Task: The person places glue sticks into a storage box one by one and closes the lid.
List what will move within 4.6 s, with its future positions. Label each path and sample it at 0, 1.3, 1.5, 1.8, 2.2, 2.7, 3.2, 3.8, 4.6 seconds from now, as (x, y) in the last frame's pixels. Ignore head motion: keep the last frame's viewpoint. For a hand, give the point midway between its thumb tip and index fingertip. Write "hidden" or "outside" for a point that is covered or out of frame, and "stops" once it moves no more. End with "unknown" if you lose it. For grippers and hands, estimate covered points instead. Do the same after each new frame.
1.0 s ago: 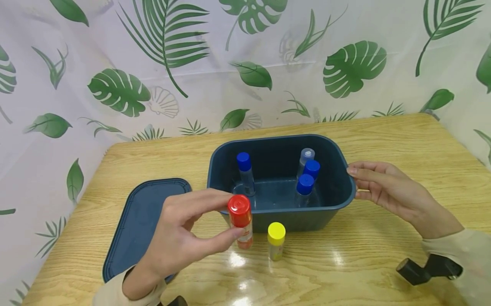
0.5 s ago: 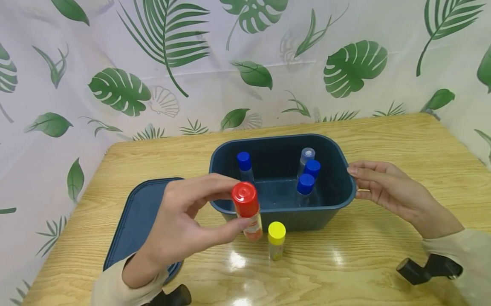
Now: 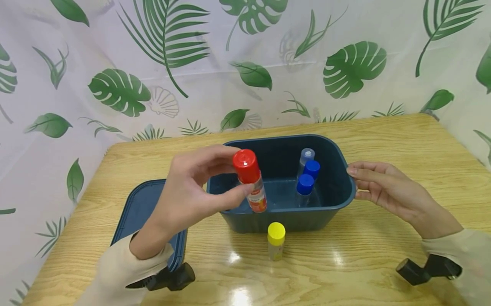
red-capped glue stick: (251, 181) (267, 183) (267, 188) (268, 192) (267, 191) (266, 189) (266, 188) stops
left hand: (256, 173) (272, 178) (273, 183) (274, 186) (272, 184) (274, 176) (274, 175) (273, 169) (249, 171)

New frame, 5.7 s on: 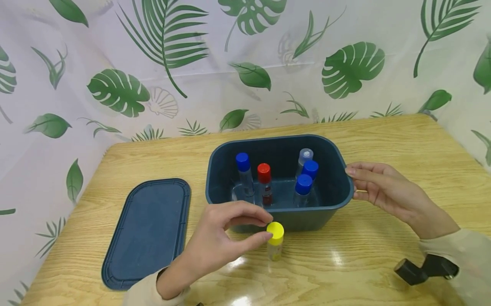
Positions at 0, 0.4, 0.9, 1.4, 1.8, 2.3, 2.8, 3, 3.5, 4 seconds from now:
yellow-capped glue stick: (275, 241) (275, 242) (275, 241) (275, 242) (275, 243) (272, 238) (272, 225) (273, 223) (269, 202) (267, 178)
left hand: (276, 221) (281, 228) (285, 231) (284, 229) (283, 229) (281, 223) (280, 210) (283, 210) (276, 189) (273, 164)

